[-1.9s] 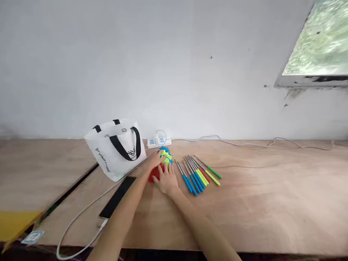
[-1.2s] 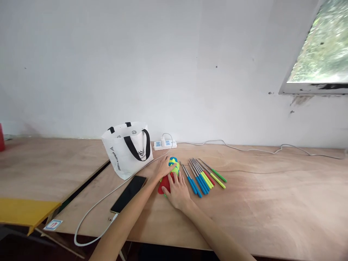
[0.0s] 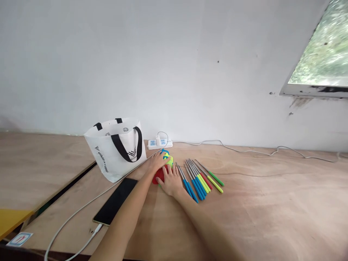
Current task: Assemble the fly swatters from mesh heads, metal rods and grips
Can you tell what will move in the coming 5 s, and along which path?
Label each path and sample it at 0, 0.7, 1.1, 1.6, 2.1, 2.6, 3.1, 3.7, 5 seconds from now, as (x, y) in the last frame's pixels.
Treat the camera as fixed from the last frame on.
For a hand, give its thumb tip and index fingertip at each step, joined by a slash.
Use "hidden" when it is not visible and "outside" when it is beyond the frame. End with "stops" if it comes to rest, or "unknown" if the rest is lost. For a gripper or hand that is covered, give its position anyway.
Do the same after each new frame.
green grip: (216, 179) (211, 178) (208, 178) (206, 177) (205, 177) (199, 189) (187, 212) (191, 227) (224, 186)
red grip: (207, 182) hidden hidden hidden hidden (208, 171) (191, 209) (195, 227) (230, 180)
yellow grip: (215, 184) hidden hidden hidden hidden hidden (195, 203) (195, 205) (225, 184)
bunch of blue grips: (198, 188) (198, 188) (198, 190) (195, 189) (193, 184) (193, 182) hidden hidden (207, 205)
bunch of metal rods: (201, 167) (200, 167) (200, 166) (198, 165) (198, 164) (203, 160) (185, 168) (183, 172) (177, 185)
bunch of metal rods: (190, 170) (190, 170) (189, 170) (189, 167) (188, 166) (186, 165) hidden hidden (204, 183)
left hand: (169, 157)/(166, 154) (179, 169)/(181, 168) (191, 181)/(189, 180) (205, 193)/(199, 174) (203, 188)/(200, 176) (200, 179)/(197, 171) (196, 175)/(200, 174) (188, 159)/(186, 176) (185, 168)/(186, 171)
right hand: (157, 177)/(163, 166) (199, 166)/(196, 162) (203, 178)/(204, 173) (200, 177)/(199, 176) (202, 176)/(202, 171) (202, 173)/(202, 168) (184, 198)/(183, 201) (187, 198)/(184, 207) (198, 174)/(197, 171)

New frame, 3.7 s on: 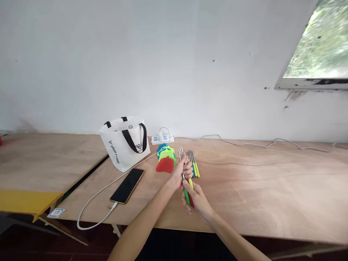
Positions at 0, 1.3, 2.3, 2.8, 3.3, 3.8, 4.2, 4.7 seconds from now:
green grip: (187, 197) (211, 167) stops
red grip: (191, 199) (225, 168) stops
yellow grip: (191, 186) (217, 169) stops
pair of yellow grips: (196, 170) (196, 172) hidden hidden (193, 176) (190, 193) (192, 216) (197, 199)
blue grip: hidden hidden hidden hidden (198, 176) (194, 187) (195, 203) (203, 205)
bunch of metal rods: (182, 161) (178, 173) (180, 164) (185, 167) (184, 165) (182, 163) (181, 161) (181, 161)
bunch of metal rods: (192, 157) (192, 157) (192, 157) (192, 154) (193, 150) (182, 160) (182, 168) (186, 165)
left hand: (186, 150)/(185, 164) (184, 158)/(186, 162) (183, 152)/(182, 154) (186, 159)/(182, 146) (196, 147)/(200, 153) (187, 154)/(187, 167) (185, 142)/(181, 155) (190, 153)/(194, 164)
right hand: (185, 180)/(184, 188) (197, 164)/(197, 162) (192, 168)/(195, 164) unknown

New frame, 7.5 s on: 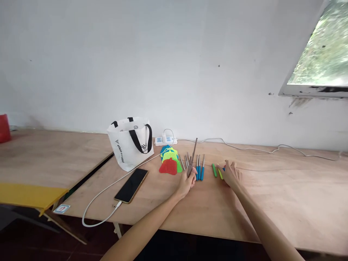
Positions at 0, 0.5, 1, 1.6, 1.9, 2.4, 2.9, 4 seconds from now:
bunch of metal rods: (191, 161) (192, 160) (190, 162) (190, 166) (190, 166) (191, 167) (179, 152) (189, 159)
left hand: (196, 168)/(196, 174) (194, 167)/(196, 175) (194, 168)/(196, 176) (195, 167)/(197, 177) (195, 168)/(198, 177) (197, 169)/(198, 177) (184, 153)/(183, 154) (195, 165)/(195, 160)
right hand: (218, 164)/(224, 162) (211, 149)/(208, 143) (197, 148)/(191, 145) (196, 162)/(194, 151) (193, 160)/(192, 162) (193, 155)/(192, 155) (203, 168)/(201, 164) (196, 167)/(200, 163)

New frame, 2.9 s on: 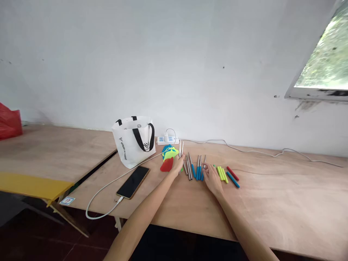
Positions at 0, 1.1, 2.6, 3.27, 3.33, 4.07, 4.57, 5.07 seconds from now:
bunch of blue grips: (200, 173) (200, 173) (199, 196) (202, 205) (202, 206) (209, 181) (212, 172) (213, 170)
bunch of metal rods: (188, 168) (187, 160) (185, 164) stops
bunch of metal rods: (181, 152) (190, 160) (190, 164) stops
bunch of metal rods: (200, 160) (199, 160) (197, 173) (198, 176) (198, 175) (194, 174) (193, 172) (184, 174)
left hand: (185, 154)/(184, 155) (196, 166)/(196, 161) (204, 168)/(206, 174) (206, 171)/(204, 181) (204, 168)/(201, 178) (194, 152)/(190, 161) (195, 153)/(195, 158) (184, 155)/(185, 159)
right hand: (204, 170)/(202, 166) (198, 169)/(201, 165) (194, 197)/(193, 199) (196, 199)/(196, 209) (197, 198)/(196, 208) unknown

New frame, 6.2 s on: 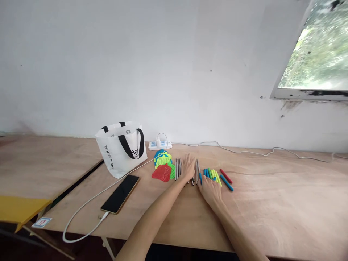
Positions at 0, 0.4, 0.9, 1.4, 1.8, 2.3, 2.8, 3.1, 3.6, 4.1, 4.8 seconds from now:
red grip: (226, 176) (226, 176) (226, 176) (226, 176) (226, 176) (223, 173) (224, 175) (224, 175) (225, 175) (218, 174) (223, 169)
blue grip: (227, 183) (227, 183) (227, 183) (227, 183) (227, 183) (226, 182) (226, 182) (211, 173) (209, 176) hidden hidden
bunch of metal rods: (188, 178) (186, 177) (184, 176) (189, 175) (186, 166) (185, 172) stops
blue grip: (201, 178) (192, 178) (195, 200) hidden hidden hidden hidden hidden hidden hidden hidden
single metal rod: (198, 167) (188, 158) (178, 156) hidden hidden hidden hidden hidden hidden hidden hidden
left hand: (196, 167)/(197, 158) (191, 158)/(195, 163) (182, 151)/(184, 156) (190, 165)/(190, 160) (199, 174)/(201, 170) (201, 179)/(199, 177) (206, 182)/(206, 176) (203, 182)/(207, 171) (203, 186)/(206, 178) (209, 186)/(208, 177) (211, 183)/(212, 179)
right hand: (202, 179)/(203, 183) (194, 183)/(194, 189) (193, 193)/(195, 202) (207, 176)/(209, 178) (210, 176)/(209, 174) (221, 172)/(219, 170) (226, 182)/(223, 179) (212, 177)/(209, 176) (225, 177)/(223, 173) (220, 178)/(217, 177) (223, 176)/(220, 175)

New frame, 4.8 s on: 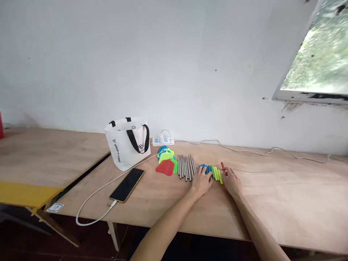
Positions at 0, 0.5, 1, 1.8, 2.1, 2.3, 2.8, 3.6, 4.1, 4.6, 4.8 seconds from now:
green grip: (213, 173) (213, 173) (213, 173) (213, 173) (212, 171) (212, 171) (211, 170) (212, 170) (215, 166) (223, 172) (222, 173)
red grip: (223, 166) (210, 171) (210, 171) (210, 171) (209, 170) (209, 170) (209, 171) (210, 171) (213, 167) (221, 173) (220, 173)
right hand: (223, 172)/(220, 171) (220, 172)/(216, 170) (226, 175)/(225, 171) (219, 171)/(216, 169) (211, 175)/(209, 165) (213, 179)/(207, 165) (213, 178)/(204, 167) (213, 178)/(205, 164) (215, 174)/(209, 161) (224, 181)/(218, 168) (221, 182)/(214, 167)

